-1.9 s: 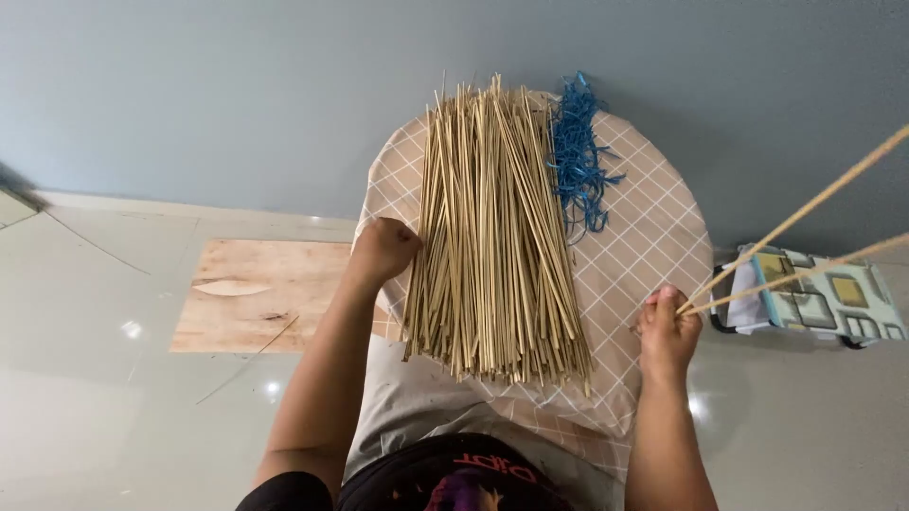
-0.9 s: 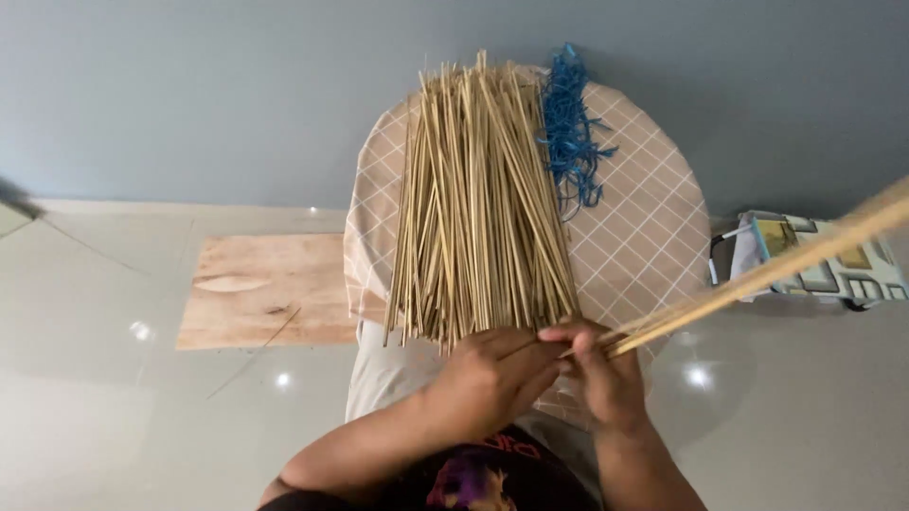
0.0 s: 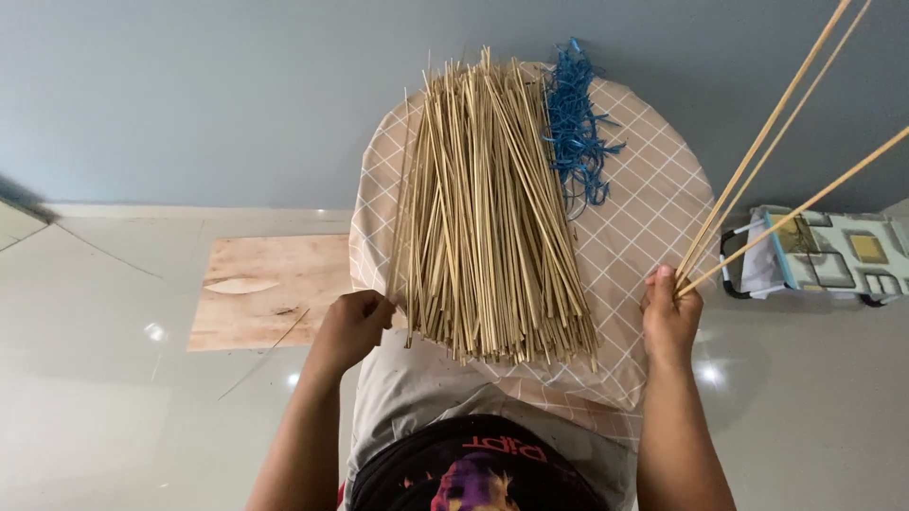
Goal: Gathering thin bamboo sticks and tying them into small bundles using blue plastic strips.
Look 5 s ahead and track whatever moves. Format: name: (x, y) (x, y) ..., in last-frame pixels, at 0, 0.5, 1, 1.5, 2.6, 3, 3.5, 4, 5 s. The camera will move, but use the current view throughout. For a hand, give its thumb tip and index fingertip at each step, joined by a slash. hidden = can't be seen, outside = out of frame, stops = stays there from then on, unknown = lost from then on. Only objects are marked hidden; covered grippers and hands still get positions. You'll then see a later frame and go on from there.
small bundle of thin bamboo sticks: (760, 163) (783, 155) (787, 154) (744, 172) (849, 297) (779, 353) (740, 192) (786, 221) (839, 236)
left hand: (389, 307)/(389, 327) (374, 293)/(372, 310) (351, 283)/(353, 300) (530, 364)/(526, 375) (496, 331)/(514, 328) (508, 348)/(513, 332) (399, 305)/(388, 322) (379, 281)/(387, 293) (536, 366)/(529, 379)
right hand: (665, 269)/(645, 286) (672, 267)/(649, 283) (673, 268)/(652, 284) (567, 322)/(534, 317) (632, 321)/(616, 313) (690, 320)/(667, 307) (648, 262)/(633, 280) (668, 267)/(648, 282) (581, 333)/(554, 316)

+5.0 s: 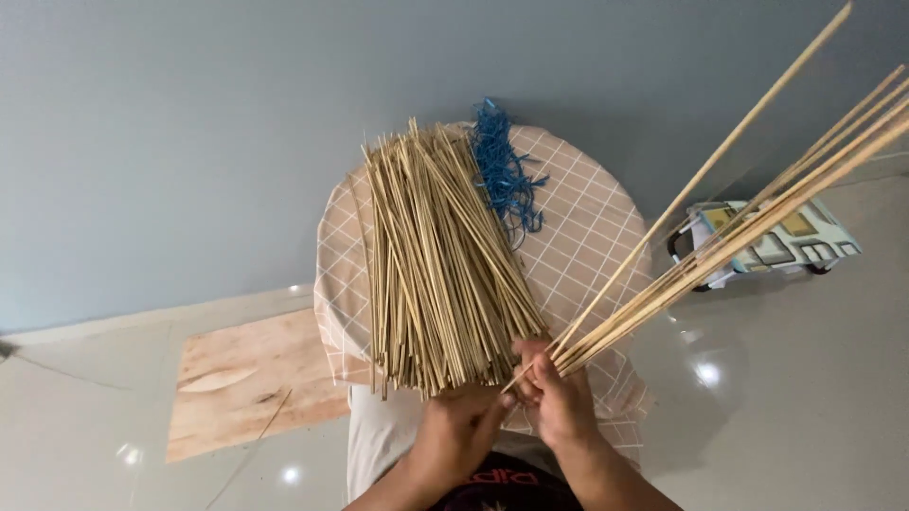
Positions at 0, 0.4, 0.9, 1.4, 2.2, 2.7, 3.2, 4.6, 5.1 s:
small bundle of thin bamboo sticks: (731, 238) (753, 301) (692, 224) (681, 297) (659, 158) (673, 165) (741, 282) (721, 224) (700, 245)
left hand: (504, 403)/(500, 417) (367, 339)/(359, 359) (373, 373)/(381, 384) (484, 395)/(486, 398) (390, 324)/(379, 317) (350, 322)/(351, 324) (442, 359)/(455, 353) (472, 366)/(477, 375) (479, 373)/(488, 378)
right hand: (540, 363)/(515, 352) (737, 286)/(701, 296) (620, 274)/(604, 292) (549, 369)/(537, 325) (597, 293)/(585, 313) (598, 297)/(582, 313) (571, 349)/(549, 307) (550, 330)/(539, 316) (543, 332)/(525, 331)

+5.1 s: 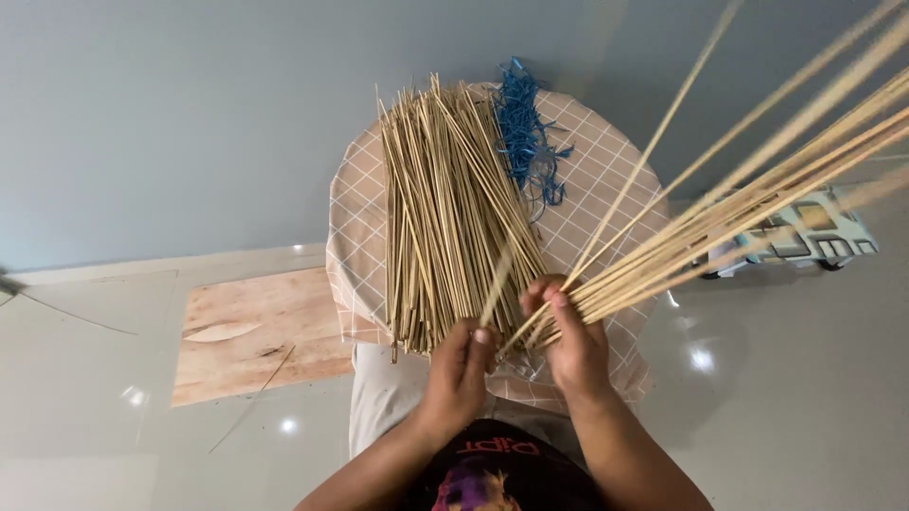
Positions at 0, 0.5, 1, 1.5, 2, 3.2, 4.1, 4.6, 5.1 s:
small bundle of thin bamboo sticks: (731, 213) (760, 266) (660, 152) (379, 167) (358, 174) (295, 256) (348, 199) (344, 357) (350, 358)
left hand: (487, 337)/(496, 343) (512, 346)/(510, 313) (491, 334)/(487, 311) (466, 247)/(465, 292) (475, 273)/(466, 306) (452, 297)/(448, 341) (371, 371)/(393, 382) (477, 331)/(451, 342) (438, 308)/(429, 324)
right hand: (556, 299)/(538, 297) (622, 281)/(610, 265) (597, 257)/(592, 279) (509, 357)/(505, 365) (503, 350)/(503, 366) (508, 366)/(489, 372) (525, 357)/(524, 357) (511, 324)/(508, 296) (521, 146)/(524, 152)

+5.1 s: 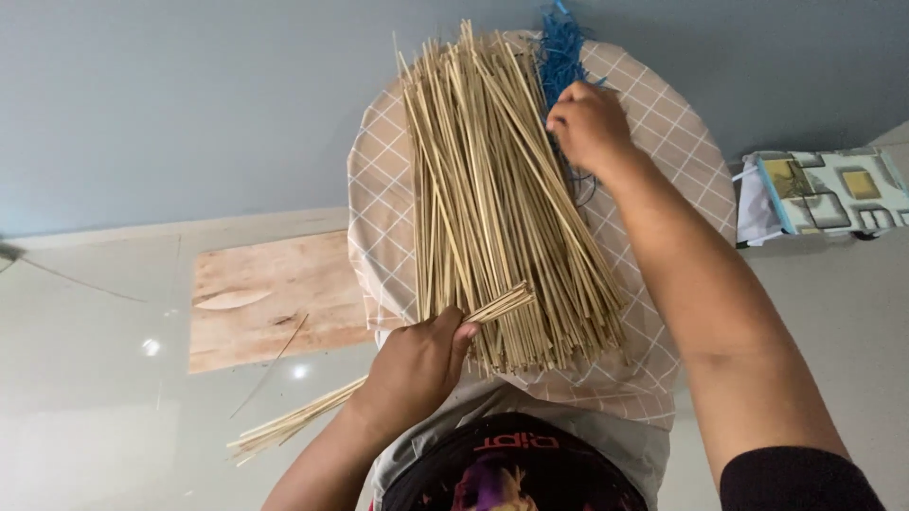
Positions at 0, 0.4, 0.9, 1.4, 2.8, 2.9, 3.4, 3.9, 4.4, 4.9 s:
small bundle of thin bamboo sticks: (376, 378) (435, 380) (458, 376) (439, 360) (381, 408) (373, 403) (400, 412) (504, 223) (556, 218) (548, 222)
blue plastic strip: hidden (597, 104) (531, 305) (569, 356) (517, 350) (527, 347) (545, 371) (623, 404) (596, 382) (570, 361)
left hand: (470, 325)/(459, 336) (515, 360)/(507, 382) (541, 333)/(572, 279) (545, 317)/(549, 302) (507, 363)/(513, 342) (511, 353)/(510, 342) (539, 380)/(534, 360) (611, 390)/(616, 392) (610, 396)/(628, 387) (563, 356)/(570, 345)
right hand: (553, 123)/(556, 129) (624, 150)/(614, 147) (606, 344)/(587, 328) (629, 426)/(600, 411) (518, 410)/(530, 407) (541, 390)/(543, 382) (541, 384)/(533, 376) (584, 404)/(580, 408) (589, 387)/(583, 388) (560, 383)/(564, 355)

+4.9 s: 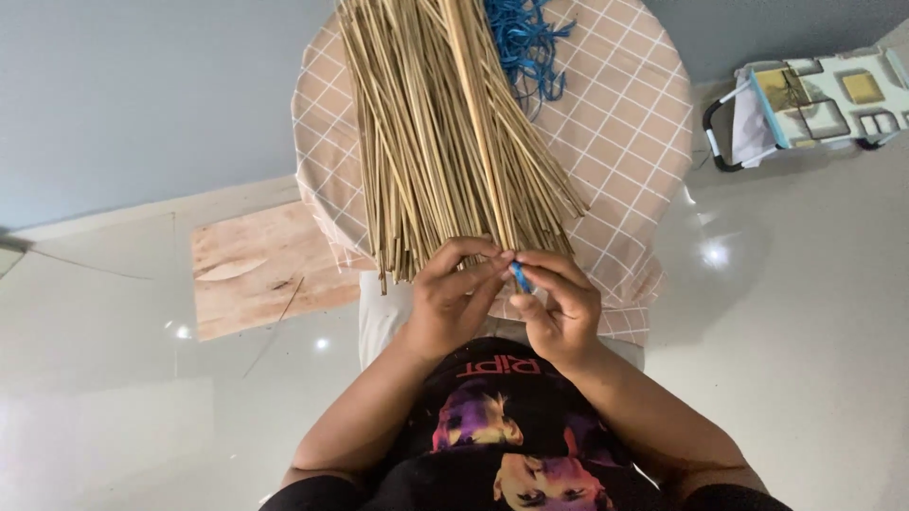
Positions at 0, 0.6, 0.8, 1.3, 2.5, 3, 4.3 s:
small bundle of thin bamboo sticks: (480, 135) (483, 159) (488, 158) (495, 156) (508, 162) (505, 168) (439, 178)
blue plastic strip: (518, 274) (501, 263) (516, 261) (526, 256) (508, 274) (502, 283) (510, 275)
left hand: (511, 270)/(513, 255) (492, 266)/(489, 254) (505, 268)/(504, 260) (506, 266)/(505, 264) (501, 278)/(511, 264) (497, 288)/(498, 283) (483, 276)/(490, 274)
right hand: (510, 296)/(515, 271) (512, 262)/(526, 243) (517, 261)/(529, 249) (516, 262)/(517, 251) (525, 268)/(514, 271) (516, 278)/(508, 284) (538, 276)/(535, 280)

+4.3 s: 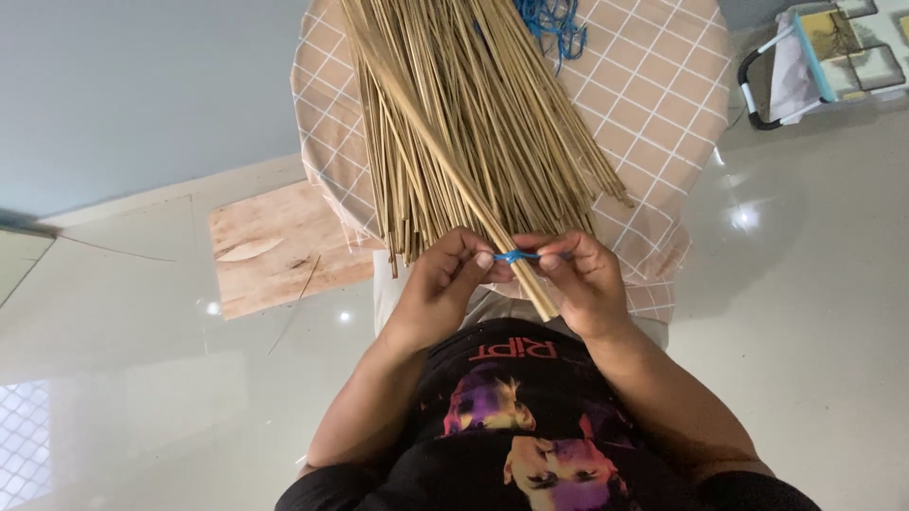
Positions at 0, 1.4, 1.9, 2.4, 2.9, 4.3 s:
small bundle of thin bamboo sticks: (438, 153) (633, 66) (620, 84) stops
blue plastic strip: (514, 255) (639, 177) (637, 186) stops
few loose thin bamboo sticks: hidden hidden hidden (327, 112) (203, 130) (535, 159)
left hand: (485, 256)/(493, 255) (373, 215)/(370, 216) (378, 201)/(371, 181) (341, 203)/(342, 207) (265, 245)/(254, 236) (473, 248)/(491, 252)
right hand: (544, 255)/(542, 260) (643, 203)/(646, 171) (640, 208)/(660, 176) (633, 220)/(648, 188) (632, 223)/(647, 191) (556, 217)/(530, 217)

